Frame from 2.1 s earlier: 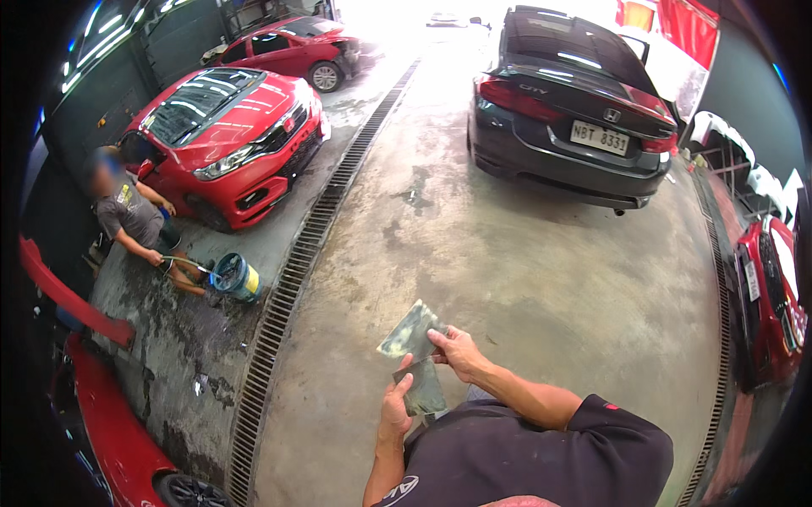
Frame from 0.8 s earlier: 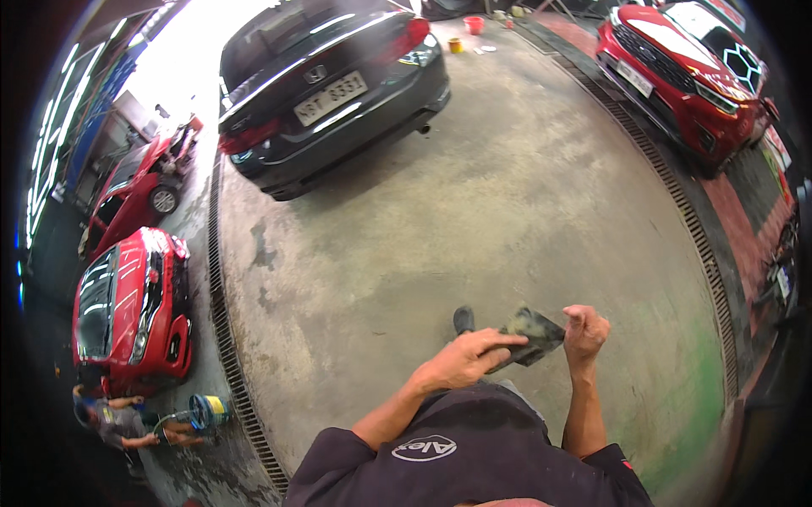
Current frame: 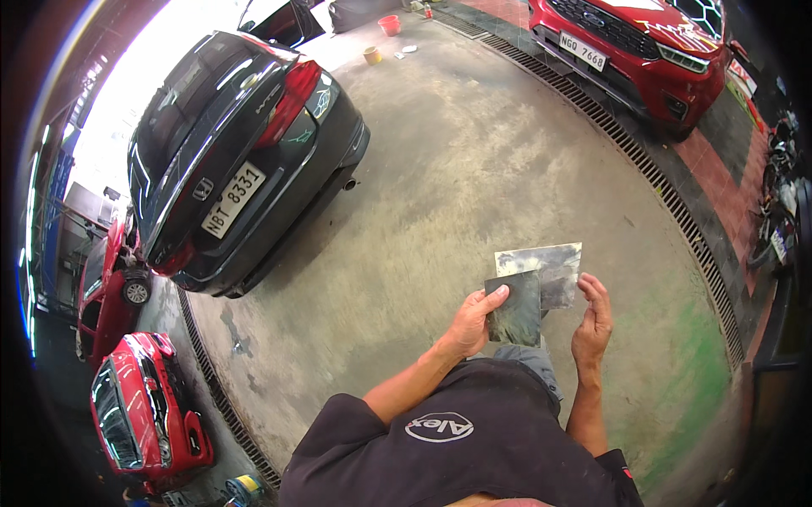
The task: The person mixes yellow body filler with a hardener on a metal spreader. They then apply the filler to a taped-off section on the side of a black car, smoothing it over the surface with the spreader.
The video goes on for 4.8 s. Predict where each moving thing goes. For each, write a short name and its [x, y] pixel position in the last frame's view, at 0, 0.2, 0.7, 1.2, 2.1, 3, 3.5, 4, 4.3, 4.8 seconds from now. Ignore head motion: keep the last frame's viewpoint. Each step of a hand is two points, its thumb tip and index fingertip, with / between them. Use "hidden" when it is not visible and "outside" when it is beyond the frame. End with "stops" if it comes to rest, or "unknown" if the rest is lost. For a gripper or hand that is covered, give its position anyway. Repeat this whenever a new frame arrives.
small dark metal spreader: [514, 309] [541, 251] [563, 131] [521, 66] [466, 10] outside outside outside outside outside
large filler-stained metal spreader: [543, 273] [563, 219] [569, 107] [522, 51] [492, 0] outside outside outside outside outside
left hand: [502, 289]/[519, 287] [531, 230]/[544, 232] [553, 118]/[560, 121] [514, 58]/[521, 61] [456, 7]/[454, 8] outside outside outside outside outside
right hand: [595, 297]/[587, 277] [606, 241]/[596, 227] [623, 130]/[613, 123] [547, 66]/[544, 43] [492, 2]/[491, 4] outside outside outside outside outside

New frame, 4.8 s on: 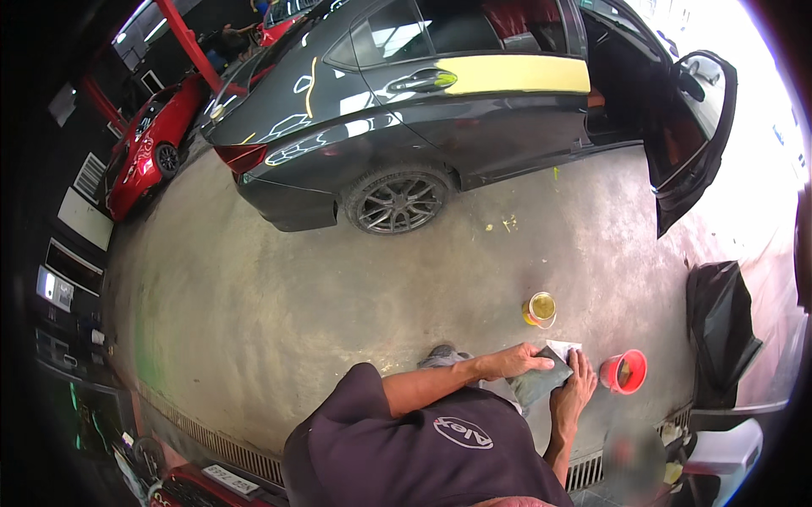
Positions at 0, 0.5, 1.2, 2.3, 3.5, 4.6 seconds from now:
small dark metal spreader: [540, 376] [586, 379] [611, 392] [501, 348] [405, 392] [241, 314]
large filler-stained metal spreader: [565, 354] [613, 383] [621, 388] [534, 373] [416, 395] [260, 382]
left hand: [550, 361]/[557, 366] [587, 357]/[599, 365] [618, 376]/[622, 379] [507, 335]/[518, 338] [400, 385]/[419, 377] [253, 316]/[250, 327]
right hand: [566, 374]/[576, 352] [611, 384]/[605, 383] [631, 387]/[617, 387] [539, 373]/[525, 371] [403, 394]/[409, 388] [270, 394]/[274, 383]

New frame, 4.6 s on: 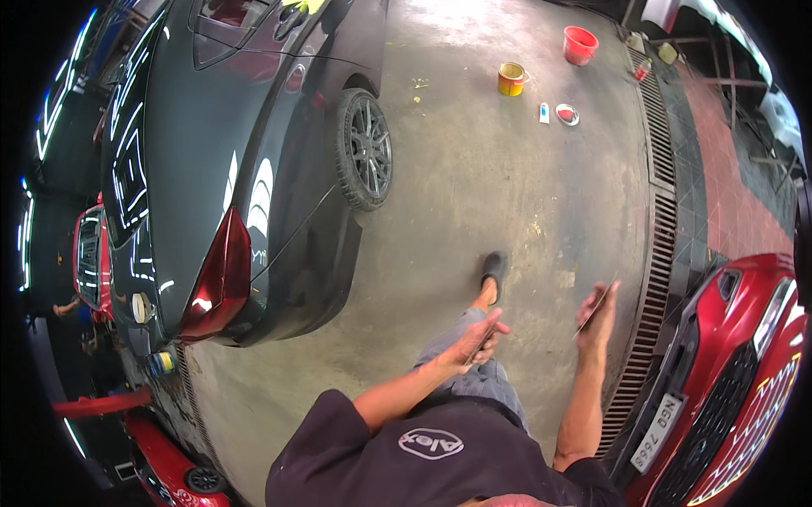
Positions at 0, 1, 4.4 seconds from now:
small dark metal spreader: [483, 342] [330, 388] outside
large filler-stained metal spreader: [594, 311] [386, 367] hidden
left hand: [497, 310]/[505, 334] [338, 375]/[348, 391] outside
right hand: [616, 284]/[596, 286] [397, 351]/[384, 360] unknown

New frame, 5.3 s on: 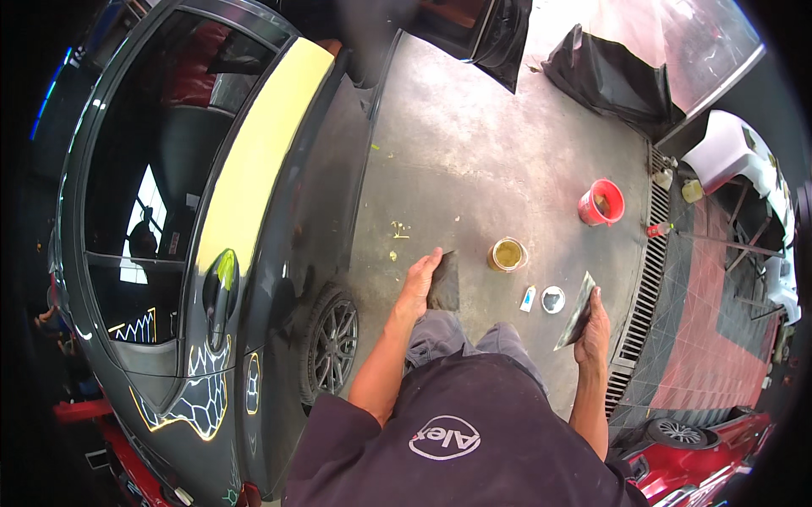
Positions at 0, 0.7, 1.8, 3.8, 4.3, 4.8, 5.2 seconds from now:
small dark metal spreader: [444, 281] [478, 255] [266, 391] [238, 396] [237, 384] [237, 359] [241, 371]
large filler-stained metal spreader: [576, 312] [587, 229] [246, 355] [221, 362] [219, 351] [219, 324] [223, 334]
left hand: [440, 248]/[446, 255] [474, 239]/[470, 230] [255, 389]/[254, 371] [225, 391]/[228, 376] [221, 379]/[225, 366] [221, 367]/[226, 354] [231, 378]/[229, 368]
right hand: [599, 288]/[582, 286] [598, 221]/[592, 218] [271, 246]/[289, 226] [229, 205]/[263, 195] [238, 140]/[270, 129] [268, 71]/[294, 67] [278, 66]/[301, 64]

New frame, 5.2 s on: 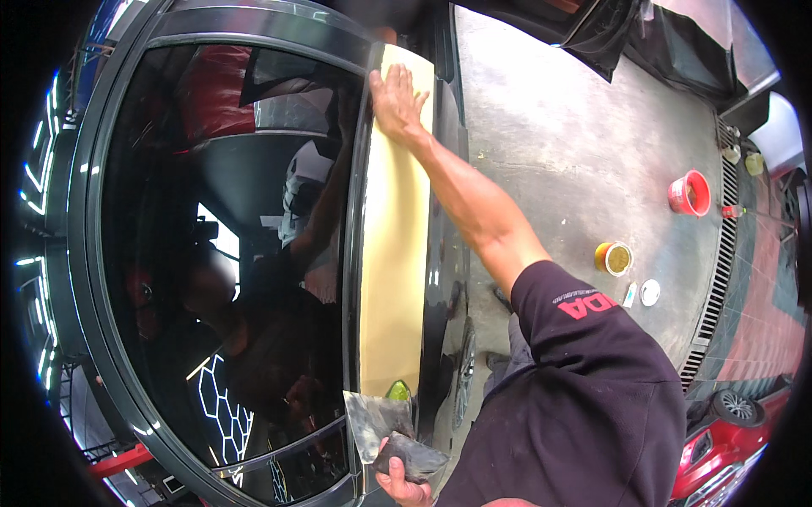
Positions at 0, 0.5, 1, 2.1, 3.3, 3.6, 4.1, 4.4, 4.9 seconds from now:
small dark metal spreader: [412, 458] [403, 465] [425, 471] [591, 296] [590, 254] [590, 254] [583, 252] [581, 268] [643, 279]
large filler-stained metal spreader: [378, 423] [370, 432] [407, 442] [659, 297] [596, 257] [594, 257] [602, 261] [618, 273] [655, 290]
left hand: [408, 471]/[394, 455] [389, 471]/[382, 448] [410, 476]/[403, 454] [594, 288]/[586, 290] [594, 255]/[590, 251] [594, 255]/[590, 252] [587, 253]/[581, 253] [582, 260]/[578, 258] [641, 266]/[644, 268]
right hand: [374, 75]/[398, 66] [353, 201]/[383, 168] [396, 348]/[392, 317] [660, 296]/[662, 289] [604, 255]/[604, 255] [602, 253]/[602, 252] [607, 260]/[607, 261] [620, 274]/[621, 273] [648, 298]/[655, 286]

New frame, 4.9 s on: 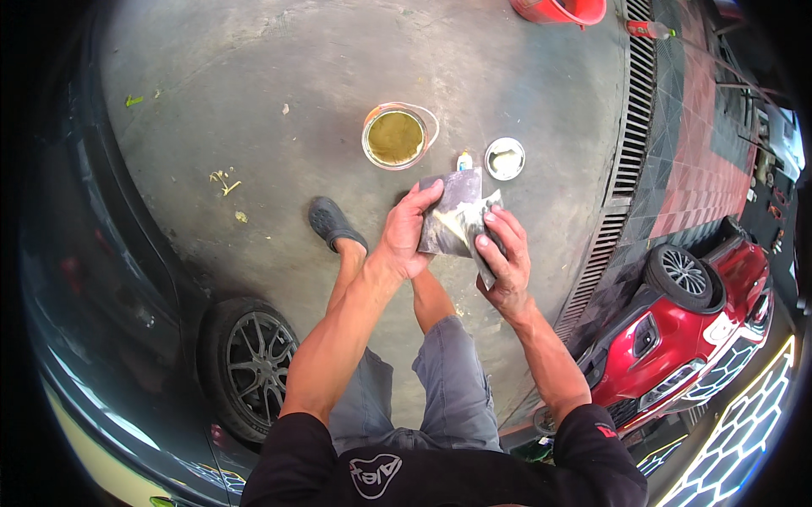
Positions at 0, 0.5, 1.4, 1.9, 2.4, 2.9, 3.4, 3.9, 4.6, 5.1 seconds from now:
small dark metal spreader: [450, 214] [443, 261] [385, 220] [399, 214] [394, 218] [390, 221] [391, 218] stops
large filler-stained metal spreader: [487, 237] [508, 218] [383, 173] [393, 169] [383, 172] [380, 175] [381, 171] stops
white hardener tube with yellow nozzle: [464, 162] [464, 162] [467, 188] [451, 238] [440, 258] stops
left hand: [436, 183]/[451, 179] [435, 237]/[447, 233] [366, 206]/[376, 197] [385, 195]/[398, 190] [380, 198]/[395, 191] [379, 201]/[398, 197] stops
right hand: [474, 252]/[481, 239] [510, 228]/[504, 218] [463, 197]/[475, 175] [455, 252]/[443, 221] [456, 262]/[434, 254] [457, 267]/[432, 257] stops

